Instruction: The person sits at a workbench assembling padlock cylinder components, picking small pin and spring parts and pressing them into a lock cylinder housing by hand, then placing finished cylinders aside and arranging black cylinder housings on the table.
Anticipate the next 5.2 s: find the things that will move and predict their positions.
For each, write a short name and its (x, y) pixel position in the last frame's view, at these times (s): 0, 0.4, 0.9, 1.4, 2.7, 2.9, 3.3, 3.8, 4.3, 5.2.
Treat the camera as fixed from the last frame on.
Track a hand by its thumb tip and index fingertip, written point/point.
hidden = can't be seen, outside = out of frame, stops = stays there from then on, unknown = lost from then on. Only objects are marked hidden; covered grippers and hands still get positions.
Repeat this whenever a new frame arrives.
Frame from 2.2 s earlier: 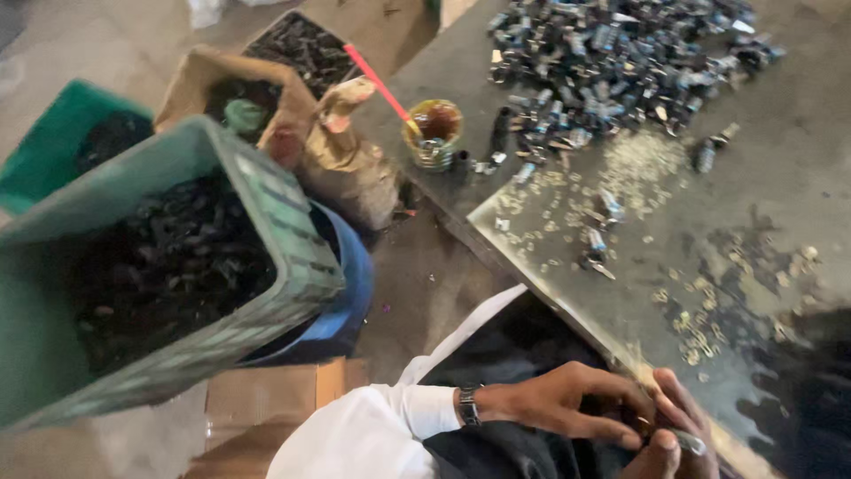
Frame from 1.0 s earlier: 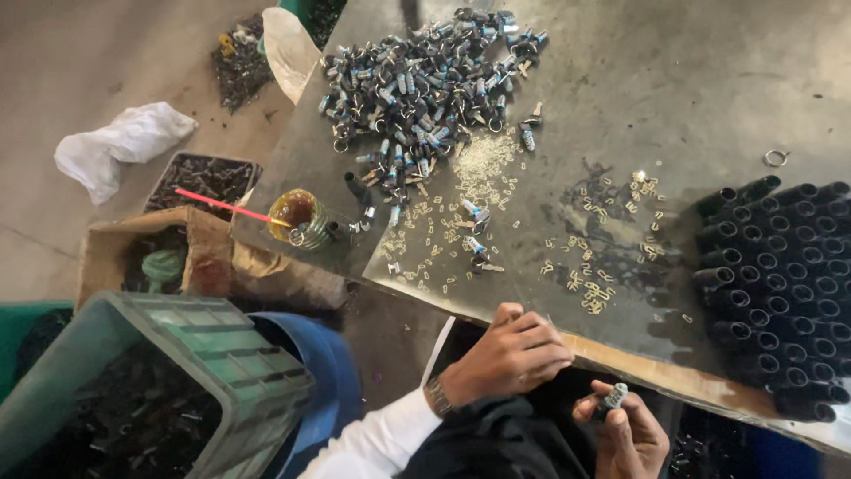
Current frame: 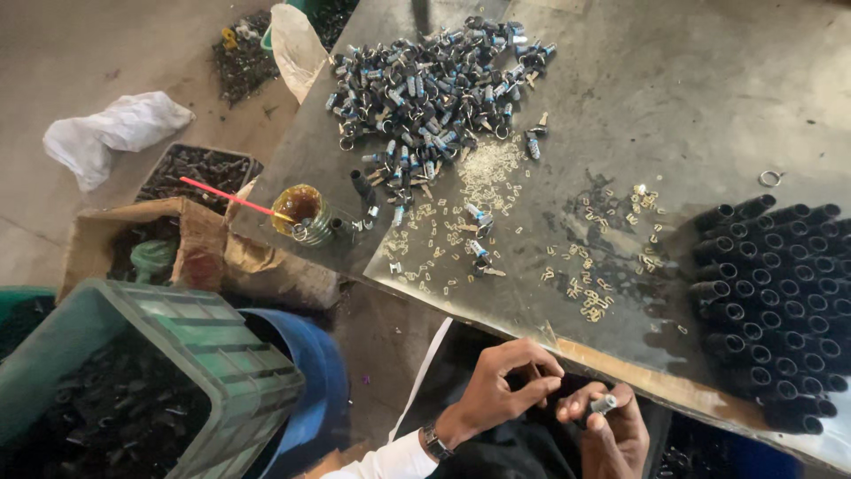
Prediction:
silver lock cylinder with keys: (602, 404) (574, 398) (540, 422) (567, 403) (572, 401) (570, 403) (567, 432) (543, 432) (565, 405) (579, 451)
black tubular cylinder housing: (796, 422) (796, 422) (796, 422) (796, 422) (796, 422) (796, 422) (796, 422) (807, 439) (721, 469) (604, 464)
left hand: (555, 382)/(555, 374) (549, 377)/(548, 366) (537, 377)/(535, 371) (543, 387)/(546, 382) (564, 391)/(565, 382) (565, 396)/(566, 387) (567, 430)/(571, 414) (549, 447)/(554, 433) (546, 408)/(572, 397) (554, 454)/(565, 439)
right hand: (595, 418)/(600, 403) (571, 411)/(578, 397) (524, 436)/(547, 426) (562, 418)/(572, 416) (588, 408)/(576, 410) (583, 410)/(575, 415) (588, 440)/(593, 422) (775, 422)/(831, 456) outside/(731, 447) (606, 445)/(603, 464)

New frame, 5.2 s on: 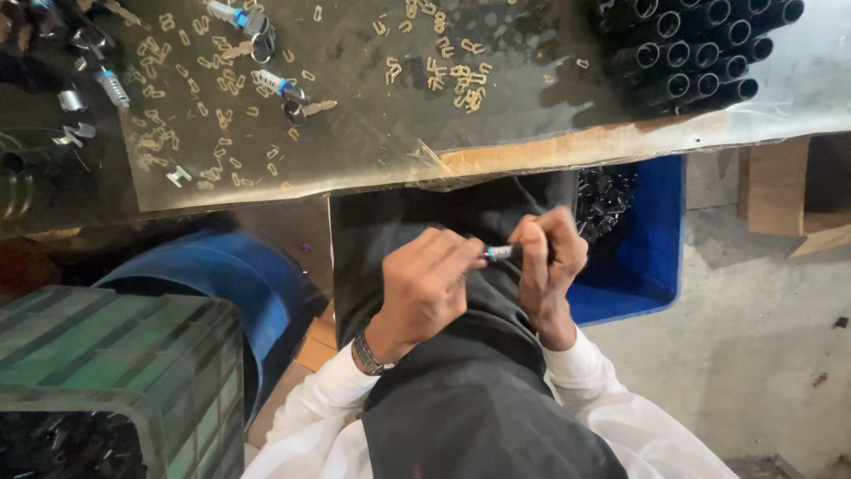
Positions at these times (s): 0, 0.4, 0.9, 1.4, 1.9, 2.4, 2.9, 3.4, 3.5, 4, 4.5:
silver lock cylinder with keys: (496, 253) (553, 262) hidden hidden hidden hidden hidden hidden hidden hidden hidden
silver lock cylinder with keys: (277, 85) (277, 85) (300, 112) (300, 137) (453, 263) (470, 214) (482, 181) (491, 193) (489, 195) (458, 184) (455, 210)
black tubular cylinder housing: (524, 249) (588, 267) hidden hidden hidden hidden hidden hidden hidden hidden hidden
left hand: (473, 267)/(478, 250) (495, 268)/(496, 225) (291, 104)/(290, 70) (315, 157)/(302, 130) (439, 176)/(435, 132) (486, 166)/(481, 125) (461, 132)/(453, 126) (456, 136)/(456, 118) (452, 151)/(451, 137) (409, 198)/(403, 178) (428, 215)/(422, 206)
right hand: (522, 224)/(524, 240) (598, 234)/(586, 248) (496, 240)/(490, 227) (424, 269)/(438, 233) (443, 273)/(435, 251) (456, 223)/(445, 217) (479, 191)/(455, 185) (499, 199)/(484, 204) (498, 200)/(484, 203) (466, 198)/(454, 190) (460, 227)/(458, 215)

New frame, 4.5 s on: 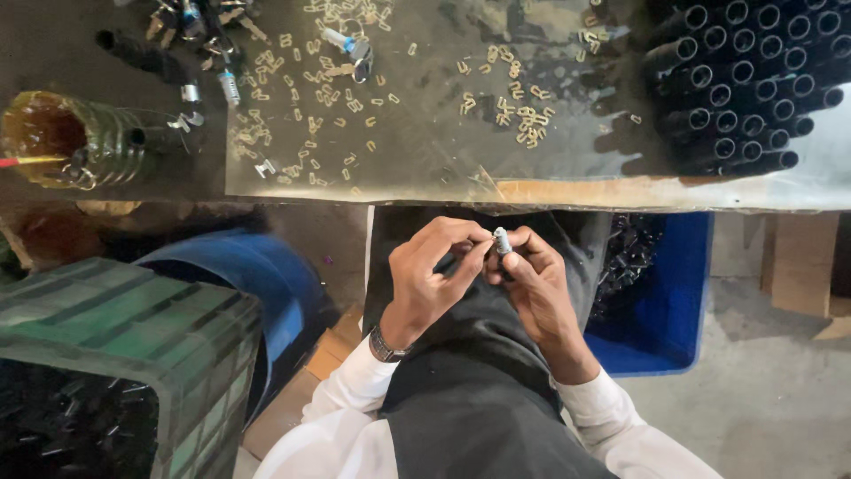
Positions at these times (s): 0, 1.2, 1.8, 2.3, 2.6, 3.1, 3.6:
silver lock cylinder with keys: (501, 241) (505, 244) (487, 274) (501, 269) (508, 251) (522, 268) (540, 271)
black tubular cylinder housing: (774, 162) (774, 162) (774, 162) (785, 183) (726, 233) (573, 280) (569, 274)
left hand: (483, 240)/(480, 231) (492, 244)/(491, 235) (495, 279)/(491, 263) (514, 283)/(510, 260) (510, 260)/(520, 242) (509, 278)/(517, 279) (524, 277)/(519, 262)
right hand: (506, 257)/(504, 246) (507, 258)/(514, 249) (672, 229)/(702, 221) (757, 181)/(793, 186) (699, 234)/(745, 246) (602, 277)/(594, 266) (583, 260)/(585, 260)

